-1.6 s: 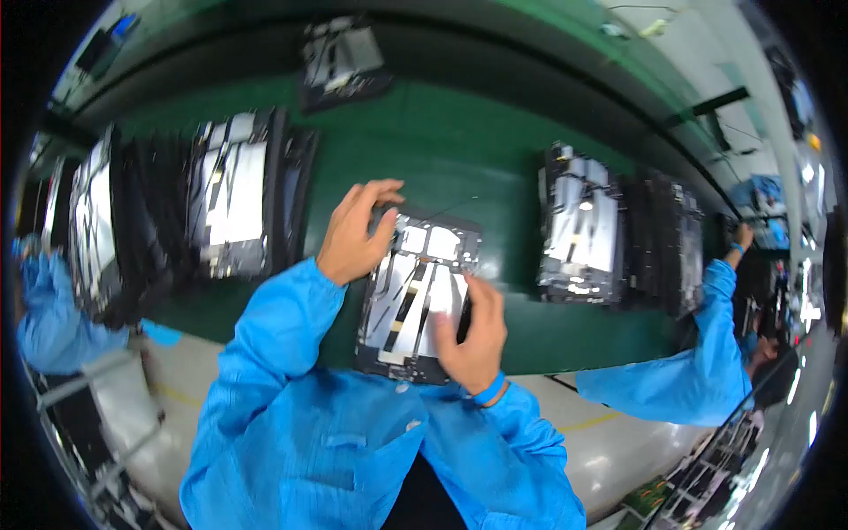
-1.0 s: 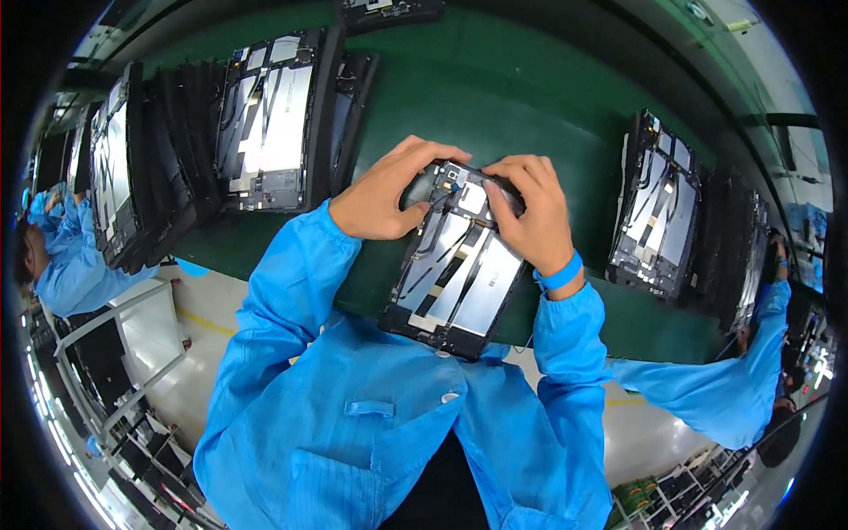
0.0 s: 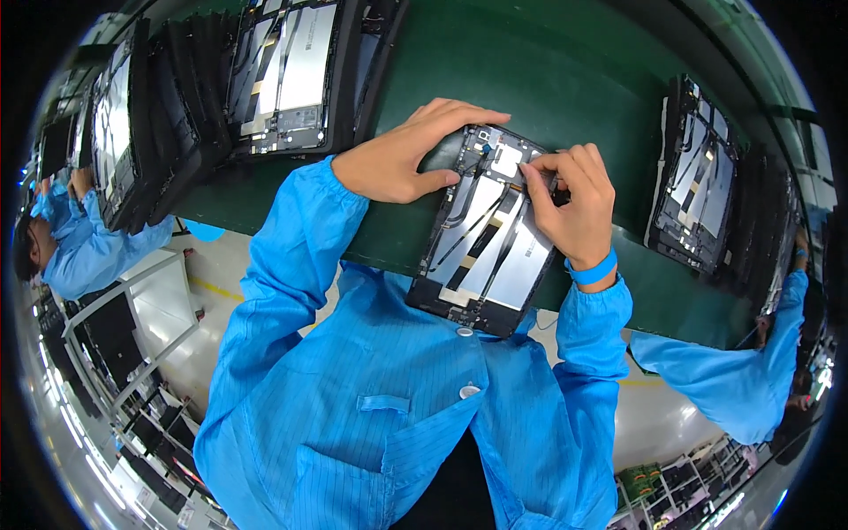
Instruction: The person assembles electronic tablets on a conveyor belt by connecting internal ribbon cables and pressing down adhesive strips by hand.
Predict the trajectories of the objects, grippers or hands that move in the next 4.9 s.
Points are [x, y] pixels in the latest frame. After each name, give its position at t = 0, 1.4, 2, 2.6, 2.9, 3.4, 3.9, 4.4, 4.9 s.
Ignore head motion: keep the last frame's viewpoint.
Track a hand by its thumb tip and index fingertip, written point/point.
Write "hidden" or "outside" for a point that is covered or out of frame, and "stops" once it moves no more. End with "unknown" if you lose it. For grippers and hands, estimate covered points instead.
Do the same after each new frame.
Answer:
left hand: [448, 178]/[504, 123] [441, 189]/[459, 173] [450, 194]/[460, 176] [495, 194]/[526, 139] [512, 242]/[557, 164] [507, 261]/[542, 212] [504, 242]/[530, 208] [502, 216]/[527, 199] [523, 224]/[547, 213]
right hand: [529, 172]/[539, 169] [524, 208]/[536, 206] [524, 200]/[539, 200] [552, 211]/[565, 217] [557, 219]/[570, 223] [554, 216]/[567, 221] [532, 187]/[538, 187] [524, 164]/[524, 165] [561, 193]/[565, 156]

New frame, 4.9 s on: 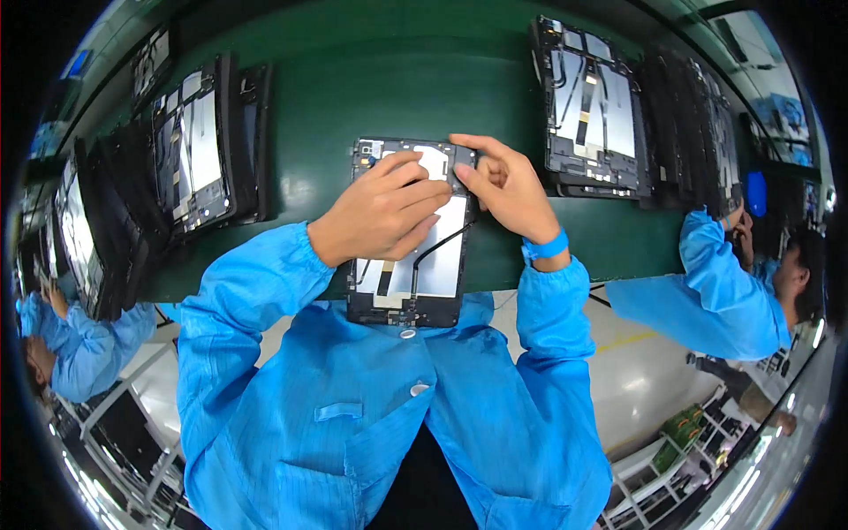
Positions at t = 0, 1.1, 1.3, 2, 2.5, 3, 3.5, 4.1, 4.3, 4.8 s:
open tablet assembly with ribbon cables: [412, 232] [371, 229] [344, 239] [319, 260] [310, 264] [316, 261] [332, 254] [347, 246] [352, 247] [367, 244]
left hand: [426, 217]/[443, 198] [372, 214]/[389, 185] [327, 237]/[338, 212] [346, 286]/[356, 263] [351, 288]/[355, 268] [356, 275]/[354, 257] [356, 250]/[358, 226] [354, 250]/[355, 231] [354, 248]/[355, 232] [355, 225]/[354, 204]
right hand: [454, 175]/[450, 140] [469, 179]/[475, 136] [450, 194]/[442, 166] [381, 250]/[369, 240] [378, 241]/[371, 234] [381, 221]/[374, 210] [389, 204]/[374, 195] [389, 196]/[373, 188] [384, 192]/[374, 187] [380, 182]/[375, 177]

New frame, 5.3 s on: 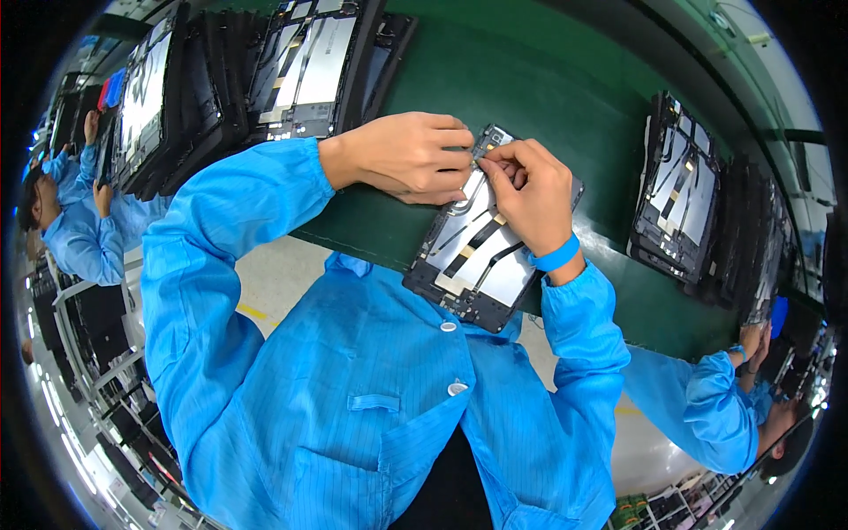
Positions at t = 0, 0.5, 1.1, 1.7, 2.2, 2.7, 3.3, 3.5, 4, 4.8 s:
open tablet assembly with ribbon cables: [492, 228] [481, 233] [289, 288] [377, 303] outside outside stops
open tablet assembly with black foam pad: [678, 184] [678, 184] [678, 184] [678, 184] [678, 184] [684, 148] [704, 149] [706, 135] [460, 181] [470, 189]
left hand: [460, 190]/[457, 167] [452, 220]/[469, 178] [470, 280]/[496, 225] [493, 270]/[521, 233] [569, 66]/[574, 30] [651, 171]/[647, 145] [677, 164]/[653, 127] [667, 147]/[652, 115] [457, 213]/[441, 182] [451, 174]/[465, 120]
right hand: [486, 165]/[493, 159] [492, 162]/[501, 161] [515, 157]/[526, 165] [530, 106]/[544, 91] [596, 125]/[607, 110] [699, 226]/[707, 232] [664, 232]/[680, 228] [654, 241]/[668, 231] [564, 182]/[567, 150] [502, 152]/[503, 136]

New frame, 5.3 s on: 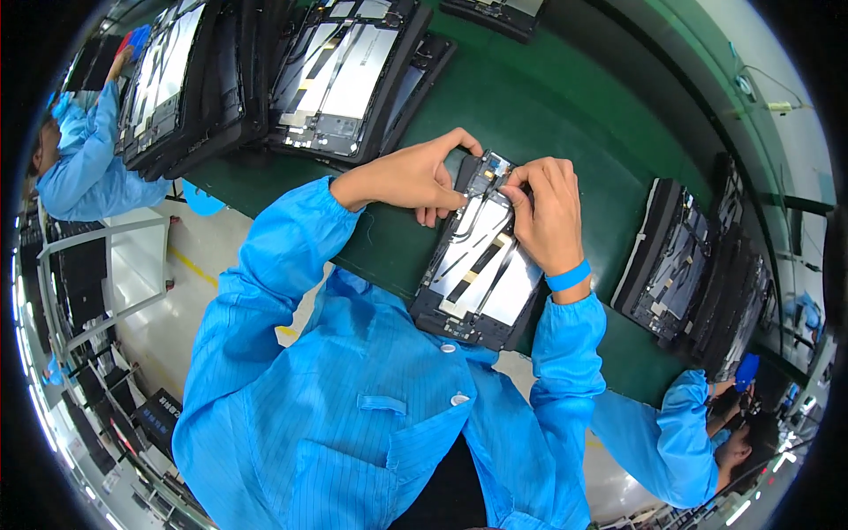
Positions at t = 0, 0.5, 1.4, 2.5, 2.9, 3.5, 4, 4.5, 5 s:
open tablet assembly with black foam pad: [482, 252] [484, 251] [485, 250] [485, 258] [480, 250] [468, 281] [481, 279] [491, 266] [493, 273]
left hand: [464, 203]/[475, 157] [463, 203]/[476, 158] [469, 196]/[480, 156] [455, 238]/[475, 225] [450, 232]/[466, 215] [480, 234]/[493, 209] [508, 273]/[508, 246] [514, 260]/[536, 231] [506, 309]/[539, 281]
right hand: [506, 191]/[514, 185] [505, 193]/[514, 188] [505, 195]/[510, 193] [510, 206]/[519, 200] [503, 224]/[506, 213] [521, 222]/[524, 219] [549, 227]/[551, 222] [559, 240]/[560, 236] [564, 254]/[568, 255]

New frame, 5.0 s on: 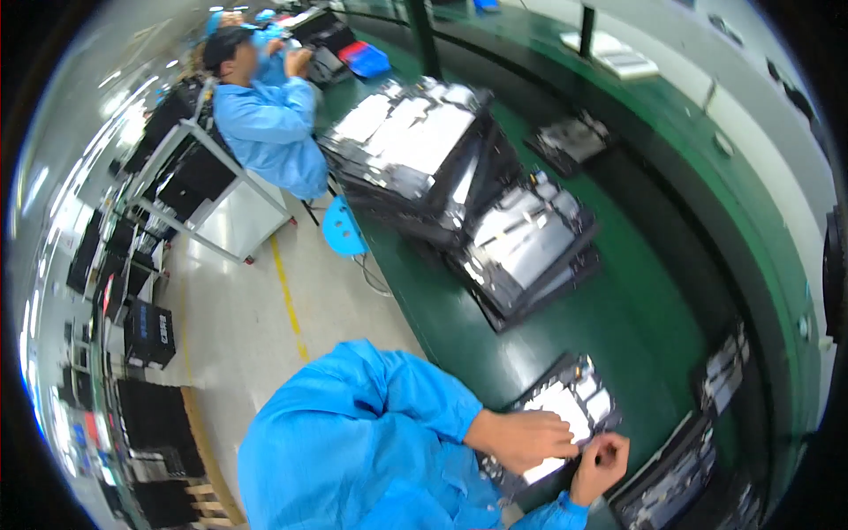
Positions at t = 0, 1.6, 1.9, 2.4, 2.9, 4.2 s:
left hand: [531, 463]/[567, 452] [533, 437]/[557, 429] [534, 436]/[559, 427] [529, 437]/[553, 429] [533, 438]/[556, 429] [546, 433]/[563, 427]
right hand: [596, 439]/[599, 441] [585, 429]/[595, 427] [584, 428]/[595, 427] [585, 428]/[597, 425] [588, 423]/[602, 423] [594, 397]/[603, 395]

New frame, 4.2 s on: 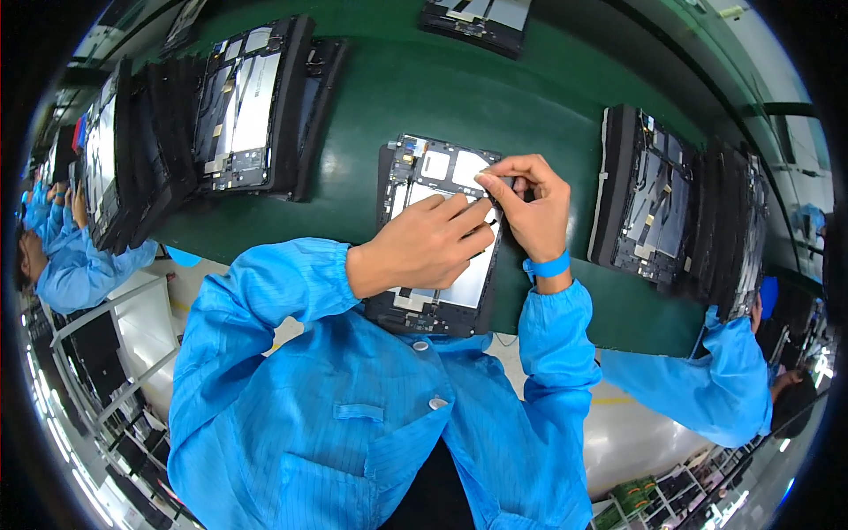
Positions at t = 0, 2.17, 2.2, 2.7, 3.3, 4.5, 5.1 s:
left hand: [463, 251]/[474, 234] [384, 230]/[398, 199] [370, 237]/[381, 214] [359, 274]/[377, 259] [361, 278]/[382, 258] [371, 241]/[384, 225] [371, 237]/[385, 222]
right hand: [483, 179]/[492, 169] [505, 194]/[504, 164] [502, 198]/[496, 178] [409, 244]/[411, 232] [425, 245]/[418, 231] [423, 213]/[413, 202] [412, 191]/[411, 186]

